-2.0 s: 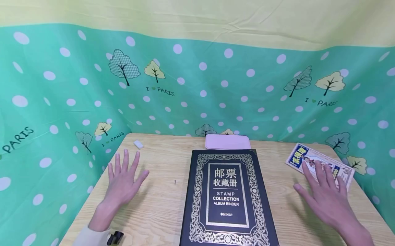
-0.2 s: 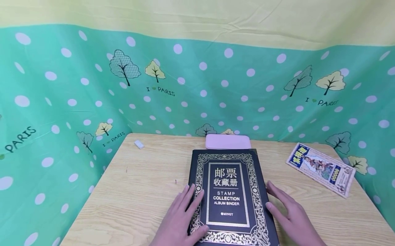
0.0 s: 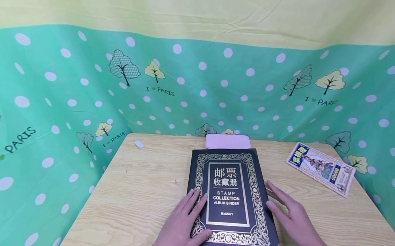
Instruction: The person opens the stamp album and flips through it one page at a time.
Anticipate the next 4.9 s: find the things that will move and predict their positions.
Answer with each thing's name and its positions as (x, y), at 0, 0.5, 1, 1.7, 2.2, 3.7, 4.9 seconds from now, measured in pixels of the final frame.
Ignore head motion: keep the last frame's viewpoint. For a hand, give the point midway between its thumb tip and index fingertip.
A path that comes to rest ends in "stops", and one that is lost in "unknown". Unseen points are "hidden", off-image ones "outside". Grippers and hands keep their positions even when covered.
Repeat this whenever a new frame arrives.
black stamp album binder: (226, 195) (226, 191) (222, 188) (215, 185) (214, 185) (196, 197) (183, 196)
left hand: (209, 213) (216, 218) (233, 222) (259, 234) (259, 234) (166, 217) (97, 199)
right hand: (266, 191) (271, 186) (278, 177) (284, 169) (282, 172) (248, 194) unknown

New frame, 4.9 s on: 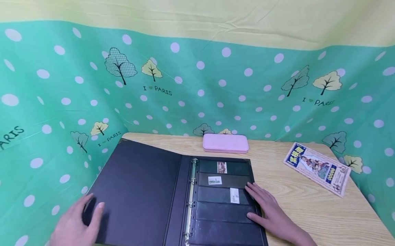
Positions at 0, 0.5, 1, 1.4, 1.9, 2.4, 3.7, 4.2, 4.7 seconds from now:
left hand: (92, 200) (130, 202) (158, 193) (162, 186) (165, 191) (166, 193) unknown

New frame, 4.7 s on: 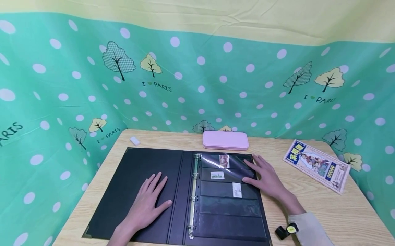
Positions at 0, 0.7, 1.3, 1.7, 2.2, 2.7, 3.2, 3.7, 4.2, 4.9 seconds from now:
black album page with brown and white stamps: (228, 194) (228, 194) (228, 192) (228, 190) (223, 188) (215, 189) (209, 184) (202, 180) (191, 186) (176, 181)
right hand: (243, 171) (249, 165) (254, 164) (250, 166) (242, 173) (237, 176) (238, 174) (226, 184) (223, 186) (245, 175)

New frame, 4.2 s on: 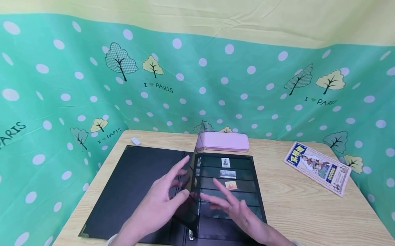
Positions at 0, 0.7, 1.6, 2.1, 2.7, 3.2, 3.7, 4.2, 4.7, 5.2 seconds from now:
black album page with brown and white stamps: (192, 186) (177, 181) (173, 179) (166, 183) (161, 188) (162, 190) stops
left hand: (187, 173) (161, 172) (154, 170) (135, 176) (130, 182) (136, 184) (139, 186) stops
right hand: (224, 186) (246, 176) unknown

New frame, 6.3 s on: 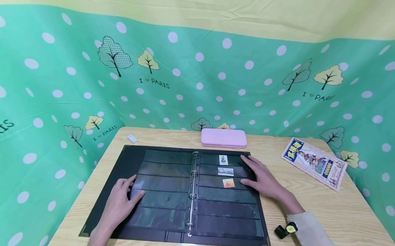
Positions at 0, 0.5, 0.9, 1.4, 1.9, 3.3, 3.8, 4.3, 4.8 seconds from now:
black album page with portrait, landscape and orange stamps: (226, 193) (227, 192) (227, 192) (227, 191) (228, 190) (220, 189) (208, 189) (202, 186) (197, 186)
left hand: (136, 185) (136, 185) (136, 185) (136, 185) (136, 185) (180, 184) (193, 181) (195, 185) (186, 183)
right hand: (240, 169) (239, 169) (242, 168) (246, 171) (252, 179) (244, 188) (236, 188) (231, 188) (235, 187)

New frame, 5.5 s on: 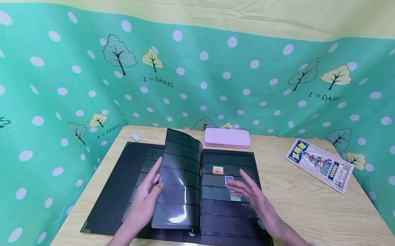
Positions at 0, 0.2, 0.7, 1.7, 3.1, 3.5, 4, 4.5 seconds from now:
black album page with portrait, landscape and orange stamps: (180, 180) (176, 180) (172, 180) (174, 181) (160, 184) (160, 188) (164, 189) (164, 189)
left hand: (159, 171) (153, 169) (149, 168) (146, 169) (128, 174) (131, 179) (136, 179) (137, 180)
right hand: (249, 181) (249, 179) (247, 174) (238, 186) unknown

